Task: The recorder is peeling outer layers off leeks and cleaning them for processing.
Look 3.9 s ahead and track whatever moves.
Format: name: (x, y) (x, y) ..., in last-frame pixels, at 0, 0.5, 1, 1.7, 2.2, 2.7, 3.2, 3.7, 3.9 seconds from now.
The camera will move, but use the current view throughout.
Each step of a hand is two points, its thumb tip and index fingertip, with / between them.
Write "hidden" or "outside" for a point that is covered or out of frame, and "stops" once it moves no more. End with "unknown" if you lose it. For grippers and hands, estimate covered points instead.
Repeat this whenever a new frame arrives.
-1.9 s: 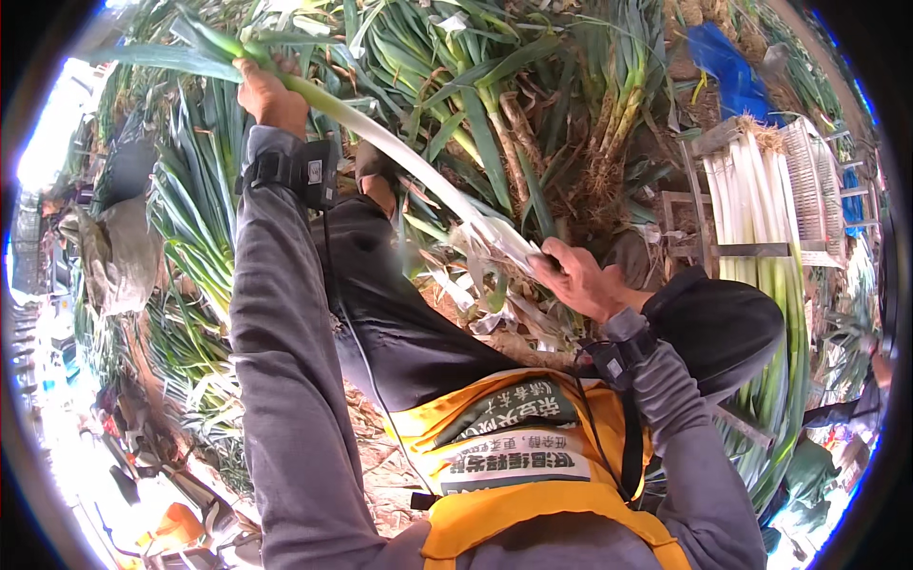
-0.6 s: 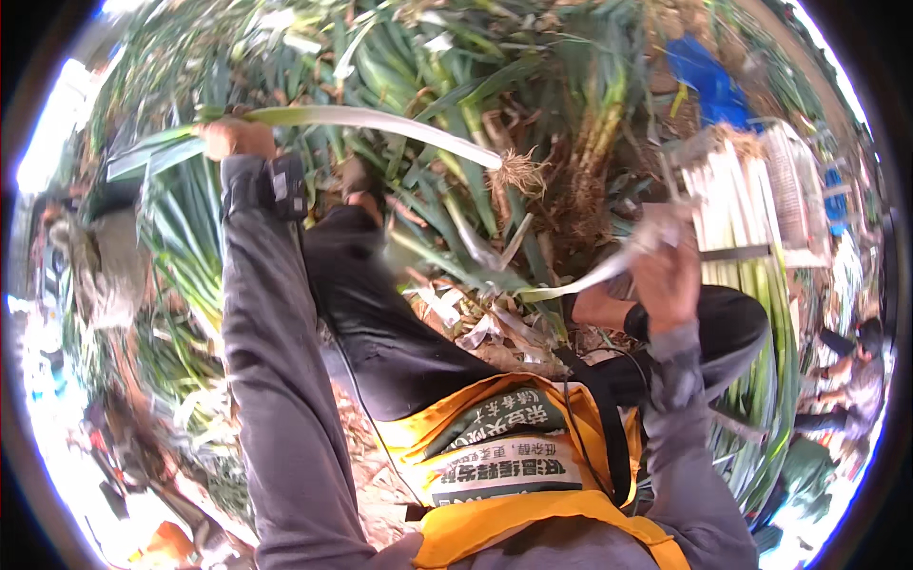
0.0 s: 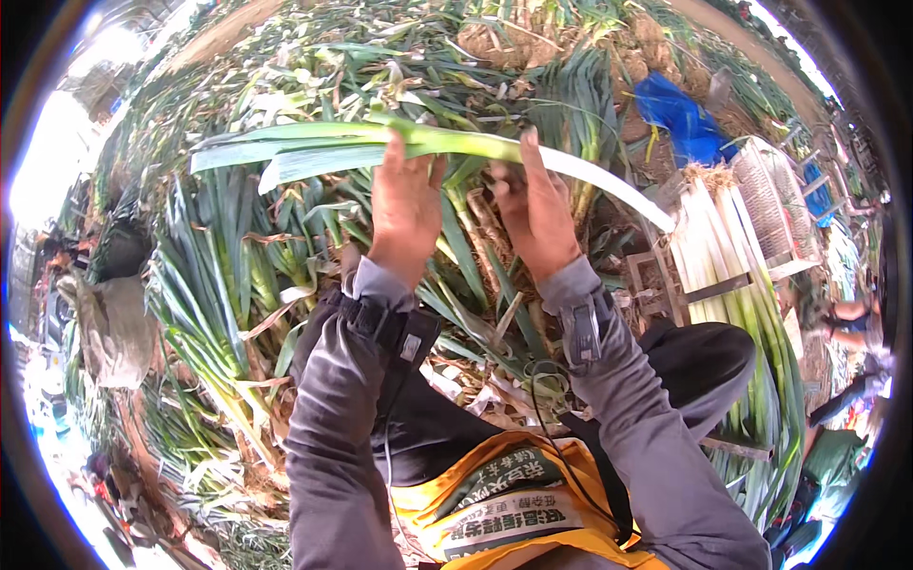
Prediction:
long leek with white stalk: (471, 144) (753, 117) (818, 321) (771, 302) hidden hidden hidden hidden hidden
thick leek with green leaves: hidden hidden hidden hidden hidden (598, 174) (608, 174) (565, 171) (536, 189)
left hand: (395, 133)/(415, 124) (536, 210)/(539, 211) (524, 199)/(527, 204) (562, 238)/(553, 246) (528, 186)/(533, 193) (439, 167)/(451, 163) (454, 189)/(460, 194) (469, 154)/(474, 159) (457, 151)/(459, 164)
right hand: (535, 139)/(514, 153) (803, 100)/(805, 117) (817, 342)/(822, 323) (765, 323)/(765, 317) (740, 200)/(733, 197) (575, 207)/(588, 215) (592, 236)/(602, 238) (495, 240)/(497, 243) (489, 270)/(494, 280)

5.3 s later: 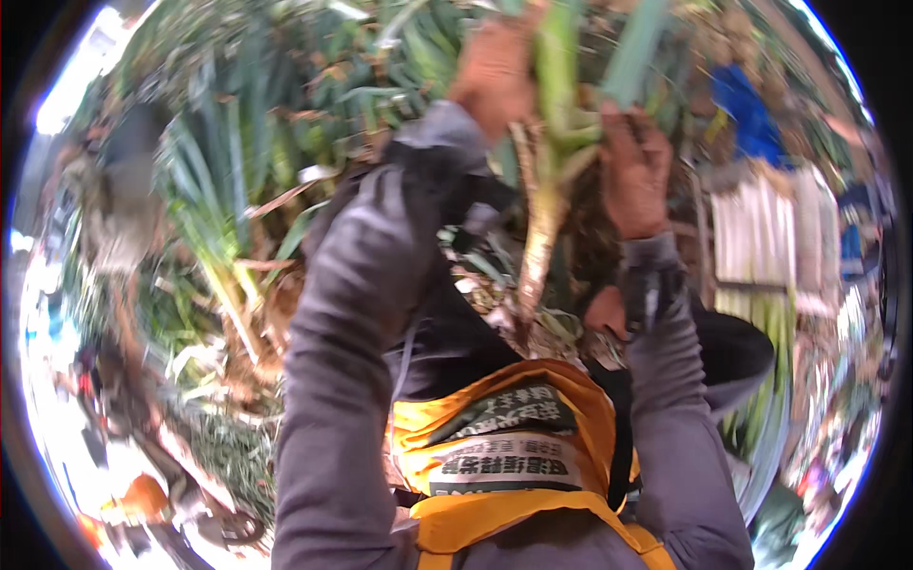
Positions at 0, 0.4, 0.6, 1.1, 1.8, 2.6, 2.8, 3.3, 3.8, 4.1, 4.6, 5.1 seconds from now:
thick leek with green leaves: (553, 107) (497, 74) (478, 73) (481, 77) (524, 69) (526, 78) (511, 86) (497, 61) (402, 82) (398, 71) (408, 78) (370, 70)
left hand: (572, 47)/(566, 17) outside outside outside outside (485, 1)/(522, 14) (464, 15)/(489, 23) outside outside (301, 1)/outside (340, 29)/(355, 26) (343, 27)/(324, 10)
right hand: (612, 123)/(607, 119) (555, 307)/(557, 298) (559, 231)/(566, 211) (530, 225)/(524, 219) (536, 111)/(525, 103) (546, 89)/(534, 87) (523, 95)/(522, 101) (515, 117)/(517, 108) (543, 267)/(549, 266) (518, 252)/(514, 226) (564, 234)/(535, 248) (696, 295)/(705, 257)

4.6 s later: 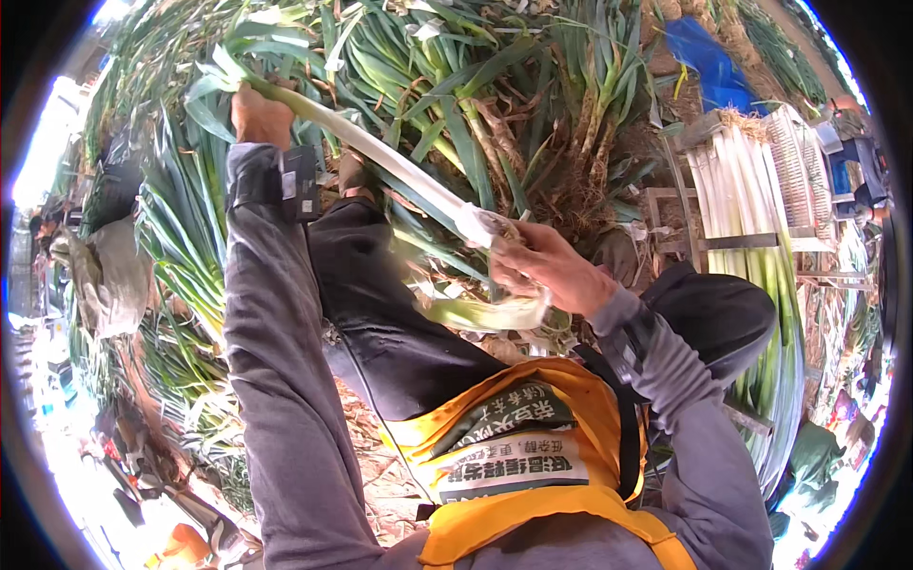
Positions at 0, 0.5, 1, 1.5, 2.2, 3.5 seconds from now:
thick leek with green leaves: (317, 114) (287, 113) (435, 83) (391, 77) (343, 76) (354, 86)
left hand: (252, 78)/(265, 71) (249, 78)/(227, 67) (370, 3)/outside outside (242, 1)/outside (239, 39)/(259, 32)
right hand: (506, 234)/(483, 253) (665, 262)/(668, 218) (419, 21)/(415, 15) (489, 96)/(482, 107) (488, 206)/(495, 196) (523, 226)/(523, 210)

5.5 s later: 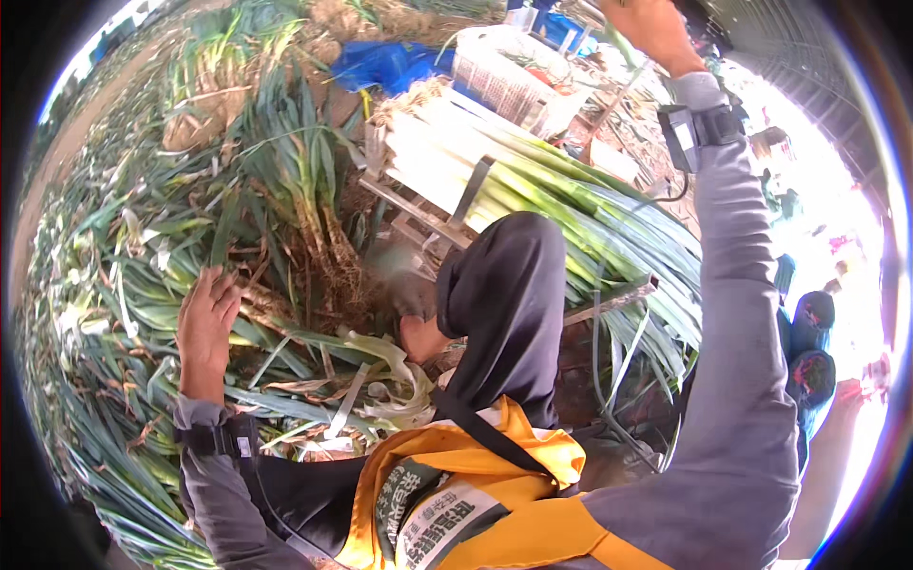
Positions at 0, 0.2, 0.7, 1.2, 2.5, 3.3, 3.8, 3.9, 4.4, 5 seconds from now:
thick leek with green leaves: hidden (585, 125) (558, 180) hidden hidden hidden hidden hidden hidden hidden
leek with splayed green leaves: hidden hidden hidden hidden (301, 229) (189, 315) (194, 297) (188, 297) (157, 334) (154, 291)
left hand: (203, 271)/(220, 268) (221, 271)/(237, 271) (254, 270)/(265, 272) (188, 281)/(206, 272) (186, 296)/(204, 289) (163, 275)/(187, 270) (138, 259)/(145, 247) (140, 261)/(146, 250) (98, 295)/(100, 283) (133, 286)/(133, 268)
right hand: outside (590, 140)/(587, 126) (554, 198)/(557, 196) (440, 150)/(431, 138) (301, 310)/(313, 313) (235, 426)/(249, 406) (214, 309)/(217, 281) (176, 288)/(184, 267) (371, 379)/(368, 375) (182, 320)/(162, 290)

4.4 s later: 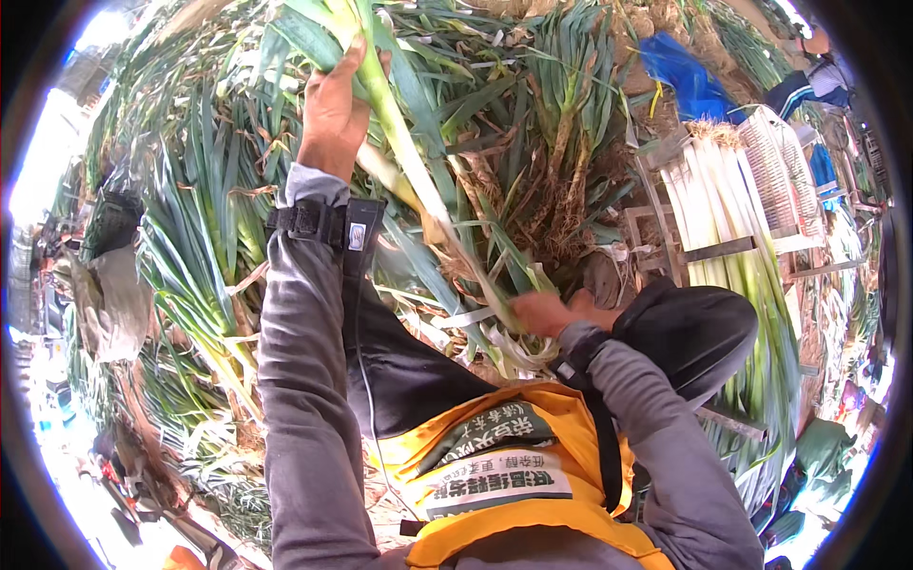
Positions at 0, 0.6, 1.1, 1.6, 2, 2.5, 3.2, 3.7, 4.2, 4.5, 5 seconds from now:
leek with splayed green leaves: (392, 121) (443, 85) (458, 119) (464, 152) (398, 103) (389, 100) (426, 112) (411, 110) (396, 107) (422, 114) (445, 126)
left hand: (370, 39)/(374, 33) (426, 62)/(431, 50) (429, 67)/(441, 63) (445, 70)/(439, 62) (365, 50)/(354, 42) (350, 49)/(359, 50) (369, 43)/(417, 37) (341, 40)/(394, 30) (345, 42)/(370, 43) (398, 71)/(409, 58) (433, 49)/(446, 55)
right hand: (526, 314)/(525, 308) (449, 132)/(456, 92) (457, 113)/(469, 96) (461, 126)/(473, 115) (529, 248)/(531, 232) (466, 146)/(473, 140) (412, 71)/(432, 77) (509, 105)/(502, 111) (568, 243)/(579, 244) (494, 142)/(480, 126) (460, 135)/(471, 122)

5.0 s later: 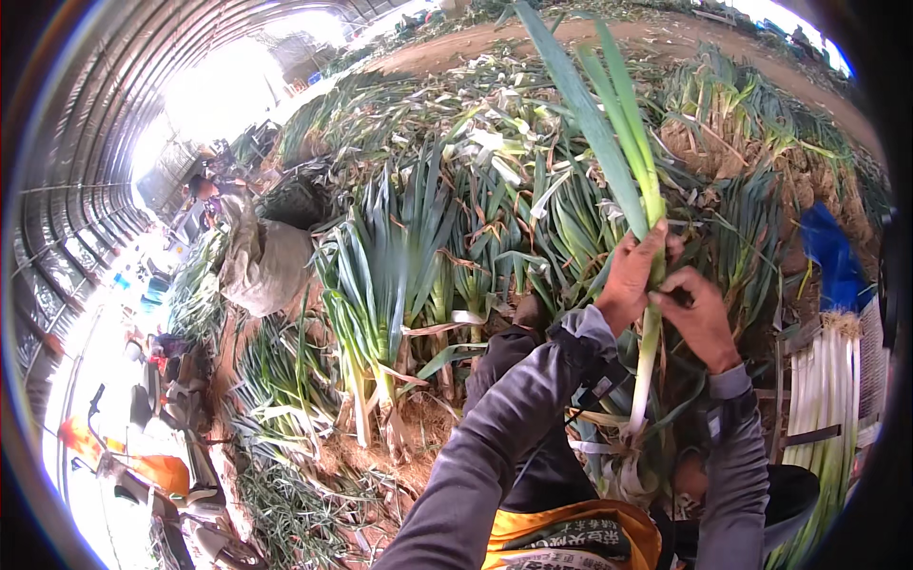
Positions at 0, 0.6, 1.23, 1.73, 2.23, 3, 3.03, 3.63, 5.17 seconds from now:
leek with splayed green leaves: (655, 285) (628, 256) (653, 273) (655, 272) (599, 247) (655, 258) (655, 265) (649, 270) (612, 233)
left hand: (664, 221)/(668, 226) (610, 170)/(619, 168) (632, 185)/(644, 188) (631, 190)/(631, 182) (568, 164)/(571, 164) (645, 199)/(656, 200) (645, 206)/(656, 205) (650, 220)/(645, 211) (588, 189)/(572, 185)
right hand: (662, 296)/(673, 288) (755, 342)/(759, 336) (651, 314)/(665, 305) (658, 343)/(661, 336) (654, 449)/(661, 444) (664, 292)/(662, 288) (663, 296)/(660, 293) (653, 317)/(664, 303) (631, 338)/(626, 326)

